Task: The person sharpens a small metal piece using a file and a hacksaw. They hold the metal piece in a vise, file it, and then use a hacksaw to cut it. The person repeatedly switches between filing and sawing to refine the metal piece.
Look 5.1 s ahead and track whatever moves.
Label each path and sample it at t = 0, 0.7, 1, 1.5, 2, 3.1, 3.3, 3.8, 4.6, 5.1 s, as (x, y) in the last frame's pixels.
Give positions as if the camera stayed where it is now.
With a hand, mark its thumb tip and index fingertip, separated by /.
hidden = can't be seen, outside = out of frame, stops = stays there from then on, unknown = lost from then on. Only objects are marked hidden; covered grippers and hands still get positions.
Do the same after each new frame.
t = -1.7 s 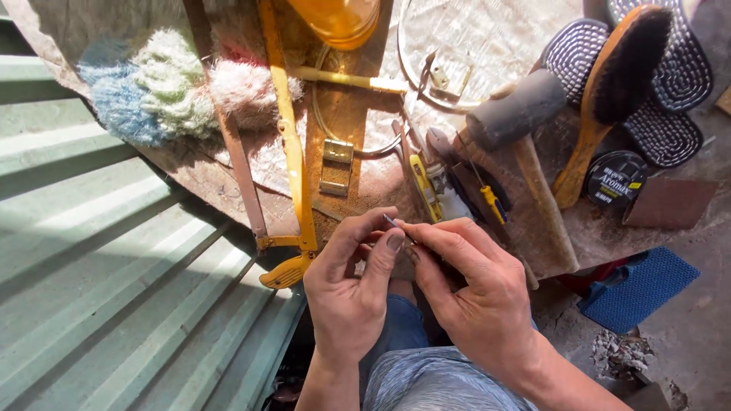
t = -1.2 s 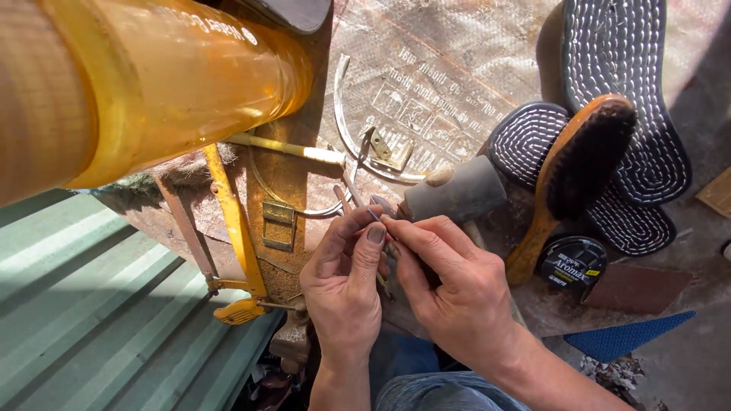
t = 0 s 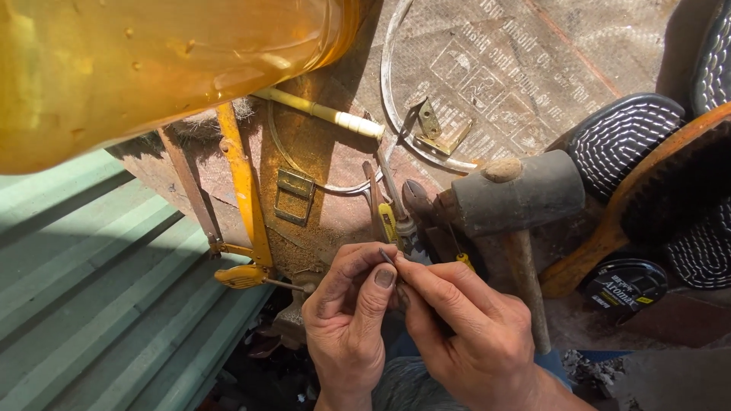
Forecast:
yellow hacksaw: (238, 166) (238, 166) (238, 166) (238, 166) (238, 166) (255, 221) (199, 268) (247, 370) (280, 347) (275, 357)
thin metal awl with wooden handle: (400, 277) (397, 289) (396, 292) (386, 344) outside (302, 367) (299, 366) (304, 356) (298, 347) (299, 353)
left hand: (387, 270)/(392, 257) (384, 281)/(387, 272) (384, 287)/(386, 275) (372, 337)/(382, 327) outside/(318, 410) (263, 290)/(225, 279) (197, 342)/(156, 320) outside outside outside
right hand: (410, 287)/(401, 260) (403, 298)/(393, 272) (405, 301)/(393, 279) (398, 345)/(389, 325) outside/(329, 402) (310, 376)/(295, 351) (310, 375)/(288, 352) (318, 376)/(303, 343) (313, 367)/(307, 349) (310, 370)/(300, 346)

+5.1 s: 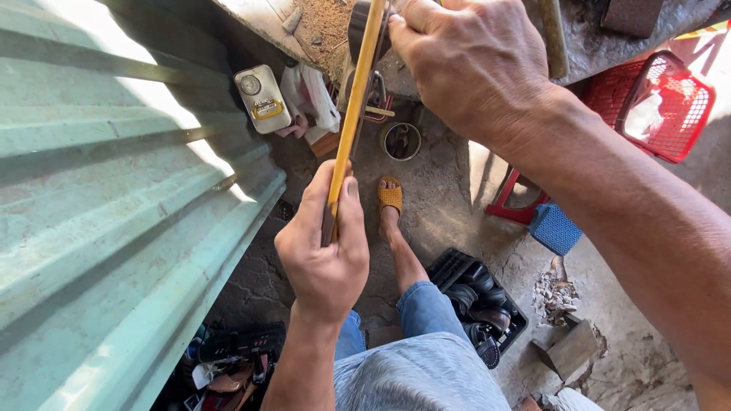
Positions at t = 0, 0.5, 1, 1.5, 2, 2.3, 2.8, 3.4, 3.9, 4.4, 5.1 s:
yellow hacksaw: (360, 86) (361, 77) (372, 63) outside outside outside outside stops
thin metal awl with wooden handle: (402, 23) (399, 22) (436, 46) (473, 70) (511, 95) (465, 14) outside outside outside outside outside
left hand: (350, 200)/(333, 171) (360, 171)/(345, 146) (369, 148)/(352, 121) (235, 207)/(227, 180) outside outside (484, 6)/outside outside outside (505, 5)/outside (528, 8)/(504, 1)
right hand: (418, 40)/(400, 21) (415, 48)/(399, 27) (408, 60)/(407, 54) (475, 184)/(467, 171) (512, 85)/(500, 86) outside outside outside outside outside outside

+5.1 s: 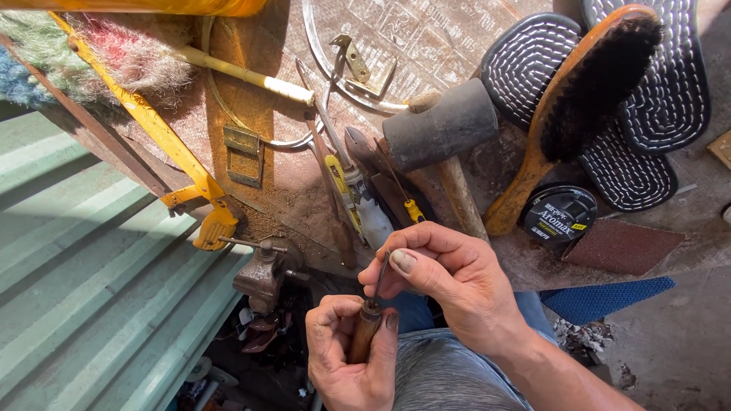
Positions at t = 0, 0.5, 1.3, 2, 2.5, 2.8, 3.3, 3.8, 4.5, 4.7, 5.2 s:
thin metal awl with wooden handle: (371, 307) (425, 307) (490, 360) (281, 311) (271, 320) (268, 323) (265, 326) (268, 325) (269, 321) (268, 322) (273, 318)
slim metal file with wooden handle: (329, 190) (329, 190) (296, 257) (264, 284) (283, 286) (284, 283) (280, 268) (271, 266) (283, 267) (284, 264) (275, 280)
left hand: (391, 316)/(362, 313) (444, 325)/(419, 301) (314, 319)/(308, 298) (250, 338)/(243, 313) (266, 339)/(255, 317) (272, 336)/(260, 315) (269, 332)/(259, 312) (262, 325)/(245, 307) (268, 330)/(258, 311) (269, 328)/(257, 307) (263, 331)/(252, 312)
right hand: (395, 257)/(381, 260) (429, 298)/(413, 275) (487, 352)/(478, 328) (293, 315)/(270, 303) (280, 324)/(263, 306) (272, 330)/(261, 307) (271, 331)/(260, 310) (275, 329)/(262, 307) (276, 329)/(263, 305) (270, 332)/(261, 305) (275, 325)/(266, 304)

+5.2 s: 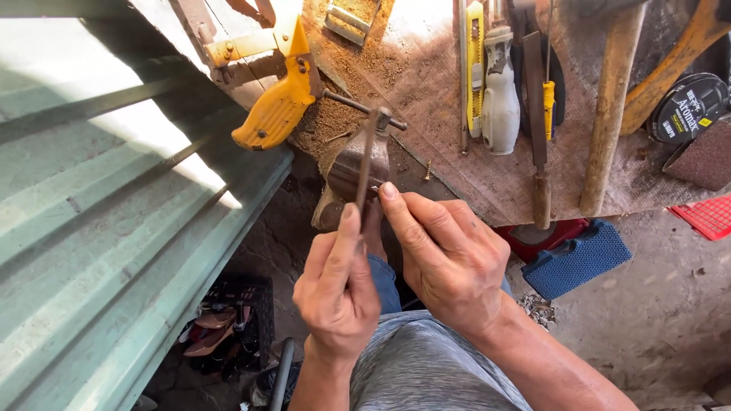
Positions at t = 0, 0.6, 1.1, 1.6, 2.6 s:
slim metal file with wooden handle: (363, 183) (373, 188) (347, 196) (367, 179) (378, 158)
left hand: (357, 243)/(349, 214) (367, 243)/(363, 213) (352, 251)/(342, 220) (361, 242)/(353, 208) (373, 235)/(363, 204)

